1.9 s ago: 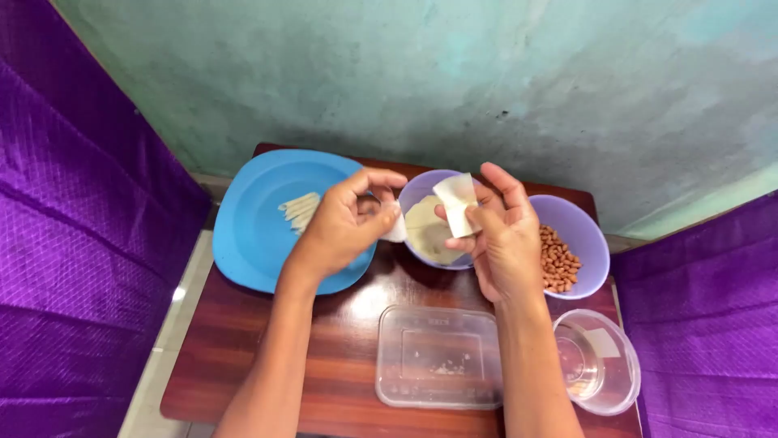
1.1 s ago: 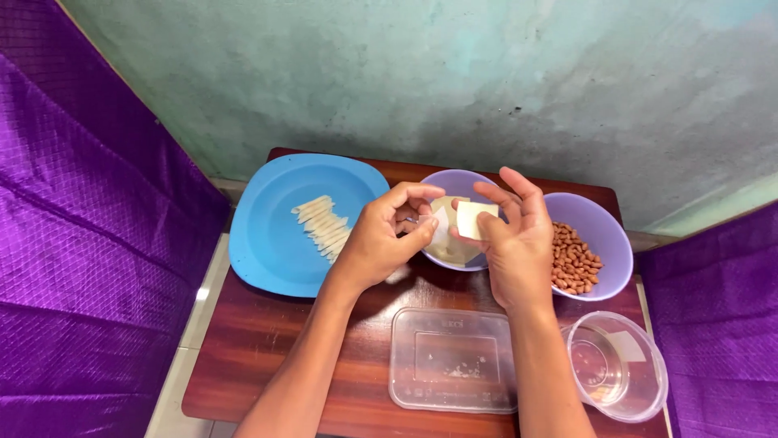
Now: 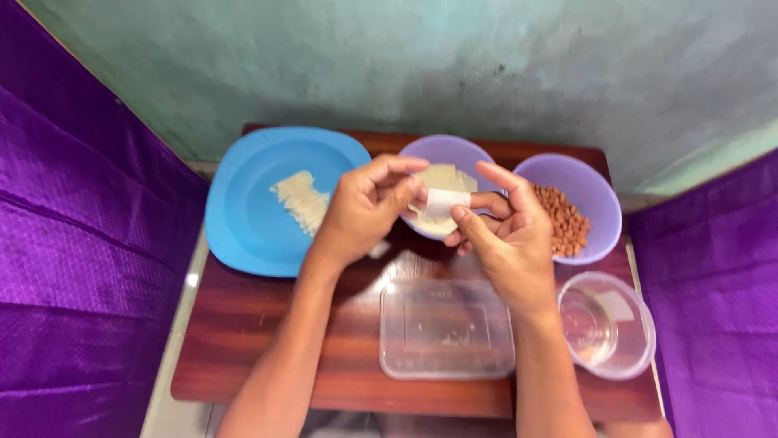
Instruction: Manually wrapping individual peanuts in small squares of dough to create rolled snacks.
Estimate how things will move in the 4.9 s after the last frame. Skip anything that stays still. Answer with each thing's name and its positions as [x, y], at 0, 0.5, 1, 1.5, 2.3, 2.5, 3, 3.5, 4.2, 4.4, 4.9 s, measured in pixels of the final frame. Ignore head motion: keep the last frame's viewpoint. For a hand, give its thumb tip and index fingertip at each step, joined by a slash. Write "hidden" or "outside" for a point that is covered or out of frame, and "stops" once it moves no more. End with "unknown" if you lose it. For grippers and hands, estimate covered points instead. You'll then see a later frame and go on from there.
thin square dough wrapper: [445, 206] [470, 318] [458, 336] [459, 326] [465, 325] [472, 324] [496, 328] stops
left hand: [416, 183]/[423, 164] [461, 269]/[472, 245] [438, 323]/[445, 303] [438, 324]/[443, 309] [445, 327]/[445, 313] [457, 325]/[462, 308] [541, 249]/[553, 231] [538, 253]/[563, 239] [539, 254]/[564, 223] [541, 257]/[563, 225] [541, 260]/[564, 229]
right hand: [461, 212]/[483, 165] [481, 323]/[493, 286] [485, 335]/[498, 294] [458, 329]/[467, 289] [488, 334]/[496, 337] [513, 340]/[508, 348] [534, 229]/[535, 199] [593, 208]/[574, 197] [592, 218]/[579, 221] [595, 224]/[582, 225] [588, 227]/[575, 225]

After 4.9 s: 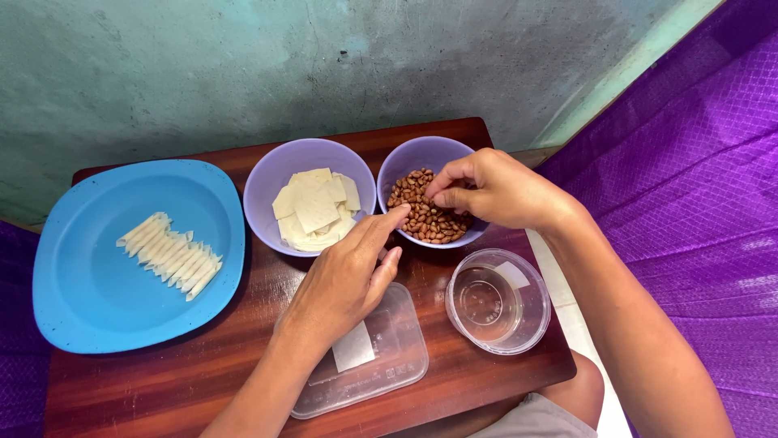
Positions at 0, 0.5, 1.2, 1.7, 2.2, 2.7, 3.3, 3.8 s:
thin square dough wrapper: [354, 348] [354, 348] [341, 328] [338, 328] [339, 343] [341, 338] [335, 333] [335, 329]
reddish-brown peanut: [430, 201] [437, 234] [354, 339] [339, 350] hidden hidden hidden hidden
left hand: [390, 252]/[406, 213] [366, 291]/[374, 261] [338, 337]/[334, 325] [337, 333]/[332, 330] [336, 337]/[332, 332] [336, 337]/[331, 332] [333, 359]/[331, 349] [335, 359]/[331, 355]
right hand: [441, 201]/[431, 201] [444, 242]/[455, 243] [357, 341]/[351, 336] [342, 351]/[338, 349] [345, 361]/[341, 361] [348, 364]/[341, 357] [347, 349]/[342, 350] [343, 348]/[341, 350]

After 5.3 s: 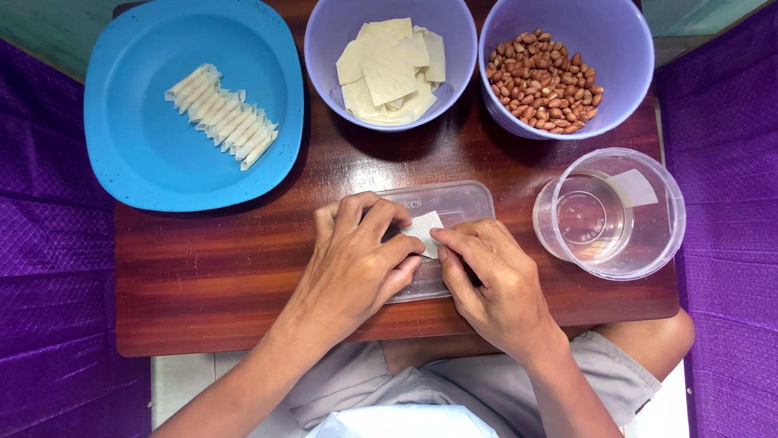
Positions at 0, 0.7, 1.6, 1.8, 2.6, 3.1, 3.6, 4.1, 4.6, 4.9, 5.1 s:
left hand: [417, 260]/[413, 252] [419, 251]/[405, 250] [417, 240]/[409, 240] stops
right hand: [443, 247]/[430, 235] [447, 246]/[434, 227] [436, 251]/[430, 216] [433, 245]/[432, 205] [433, 244]/[422, 208] [436, 243]/[429, 202] [436, 244]/[428, 205] [437, 244]/[430, 206] [436, 243]/[428, 207] [435, 241]/[427, 201] [437, 244]/[421, 207]

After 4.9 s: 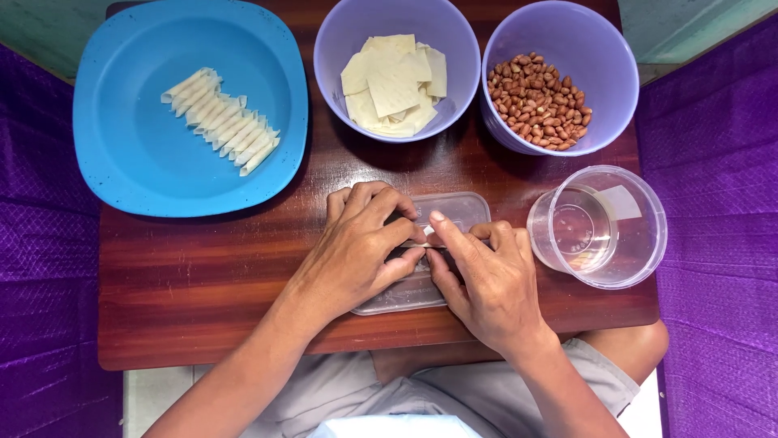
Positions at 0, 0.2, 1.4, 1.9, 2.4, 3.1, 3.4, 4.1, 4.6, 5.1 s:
thin square dough wrapper: [425, 237] [424, 238] [434, 243] [460, 244] [545, 264] [545, 263] [544, 259] [539, 259] [548, 268] [537, 273]
left hand: [418, 253]/[410, 243] [417, 251]/[411, 243] [440, 275]/[449, 264] [464, 261]/[474, 259] [551, 277]/[557, 289] [548, 276]/[549, 284] [546, 273]/[546, 284] [542, 273]/[541, 284] [547, 281]/[548, 292] [540, 287]/[539, 286]
right hand: [435, 247]/[430, 208] [437, 250]/[424, 213] [455, 253]/[487, 236] [516, 271]/[565, 250] [637, 243]/[611, 227] [635, 239]/[600, 235] [641, 241]/[610, 230] [600, 287]/[596, 267] [601, 315]/[573, 280] [574, 306]/[593, 257]

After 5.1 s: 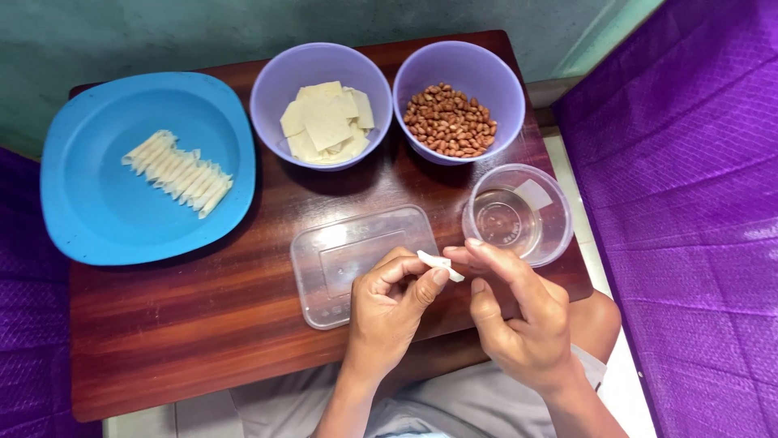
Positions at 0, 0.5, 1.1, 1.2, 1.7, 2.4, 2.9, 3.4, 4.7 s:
thin square dough wrapper: [440, 265] [414, 264] [397, 286] [385, 285] [231, 265] [45, 138] [65, 141] stops
left hand: [445, 276]/[447, 277] [430, 280]/[428, 272] [414, 305]/[398, 272] [398, 304]/[383, 274] [242, 291]/[212, 252] [54, 150]/[6, 100] [77, 153]/[33, 103] [76, 153]/[36, 102] [77, 154]/[45, 102]
right hand: [475, 288]/[472, 241] [448, 293]/[463, 247] [426, 300]/[430, 221] [410, 294]/[407, 218] [254, 268]/[240, 202] [83, 123]/[11, 77] [84, 126]/[3, 86] [91, 122]/[10, 83] [93, 115]/[15, 80]

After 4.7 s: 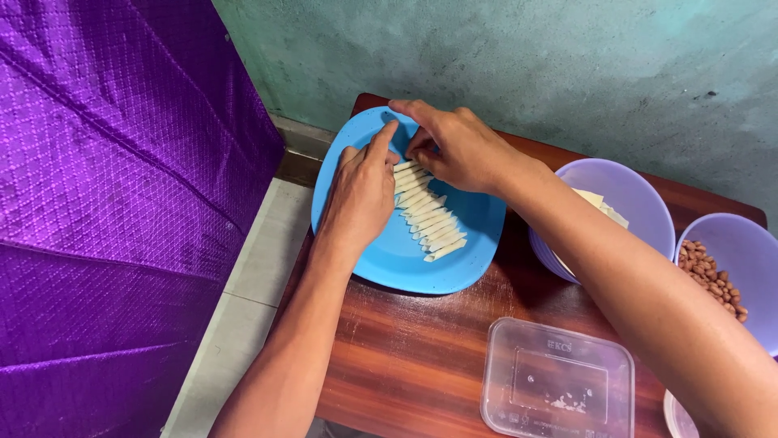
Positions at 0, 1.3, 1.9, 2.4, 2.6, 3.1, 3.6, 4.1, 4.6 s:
thin square dough wrapper: [404, 165] hidden [448, 187] stops
layered square of dough wrappers: [590, 201] [590, 201] [577, 228] [622, 262] [619, 274] [646, 281] stops
left hand: [385, 171]/[394, 125] [509, 207]/[526, 167] [555, 238]/[558, 227] [624, 269]/[616, 231] [620, 279]/[621, 248] [641, 280]/[661, 273] [640, 279]/[657, 270] [643, 277]/[658, 271] [641, 278]/[652, 277]
right hand: [424, 152]/[393, 103] [663, 245]/[670, 246] [733, 264]/[739, 225] [679, 284]/[716, 235] [659, 284]/[706, 236] [638, 285]/[702, 255] [638, 290]/[692, 261] [643, 292]/[696, 262] [646, 293]/[700, 263]

